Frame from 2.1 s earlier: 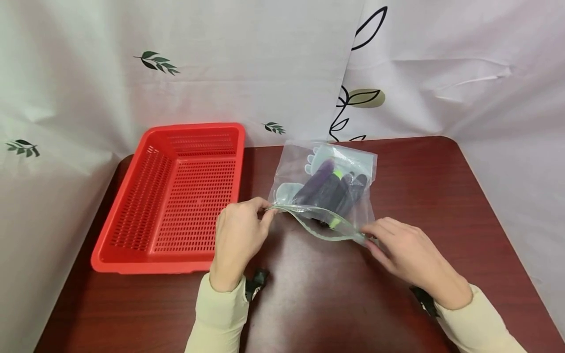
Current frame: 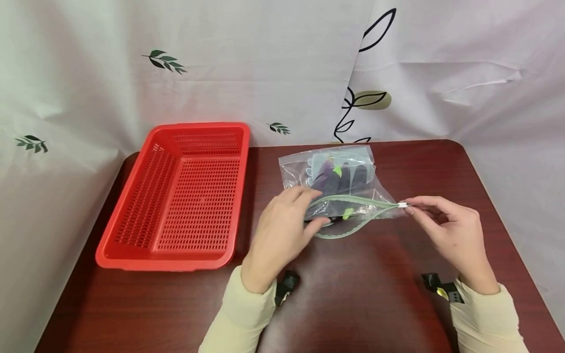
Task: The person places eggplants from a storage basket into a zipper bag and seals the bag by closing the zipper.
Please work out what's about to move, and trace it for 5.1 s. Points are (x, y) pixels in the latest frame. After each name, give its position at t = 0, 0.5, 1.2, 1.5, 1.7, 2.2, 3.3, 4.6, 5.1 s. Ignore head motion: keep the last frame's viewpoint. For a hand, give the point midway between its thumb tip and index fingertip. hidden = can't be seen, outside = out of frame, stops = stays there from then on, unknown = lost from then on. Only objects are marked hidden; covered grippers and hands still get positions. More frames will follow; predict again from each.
left hand: (321, 209) (369, 208) (395, 206) (399, 206) (401, 207) (400, 208) (392, 207) (381, 206) (378, 206)

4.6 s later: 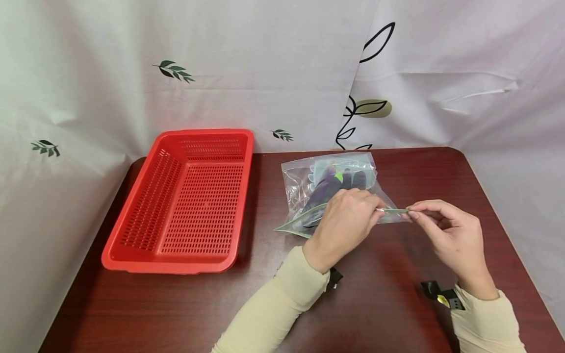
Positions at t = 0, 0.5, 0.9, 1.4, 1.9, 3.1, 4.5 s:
left hand: (381, 211) (378, 211) (376, 212) (373, 212) (370, 212) (362, 212) (353, 212)

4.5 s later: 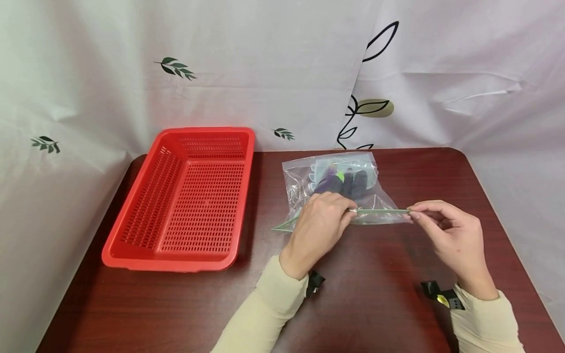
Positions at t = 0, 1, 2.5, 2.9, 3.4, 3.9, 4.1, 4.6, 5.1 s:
left hand: (355, 212) (348, 211) (338, 211) (335, 211) (332, 212) (330, 213) (328, 213) (324, 214) (323, 214)

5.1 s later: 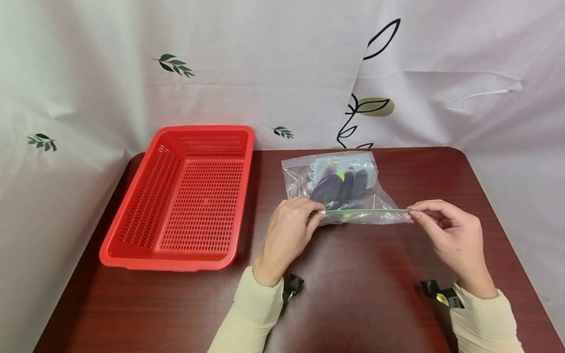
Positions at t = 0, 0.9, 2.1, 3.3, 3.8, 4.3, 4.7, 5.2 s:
left hand: (323, 214) (316, 212) (309, 212) (302, 212) (298, 211) (294, 211) (290, 210) (286, 210)

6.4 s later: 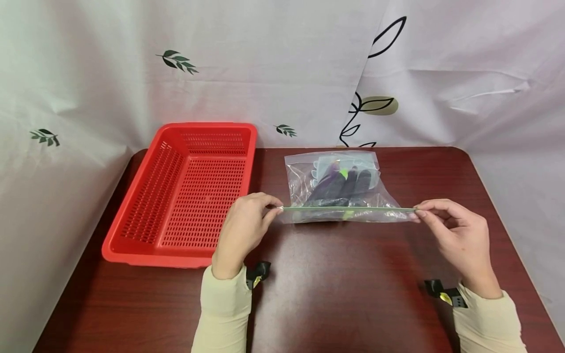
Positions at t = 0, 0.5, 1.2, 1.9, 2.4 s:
clear zipper bag of eggplants: (340, 189) (340, 189) (340, 191) (340, 197) (340, 205)
left hand: (278, 209) (277, 210) (277, 219) (274, 242) (276, 255)
right hand: (420, 212) (419, 212) (420, 223) (416, 248) (410, 266)

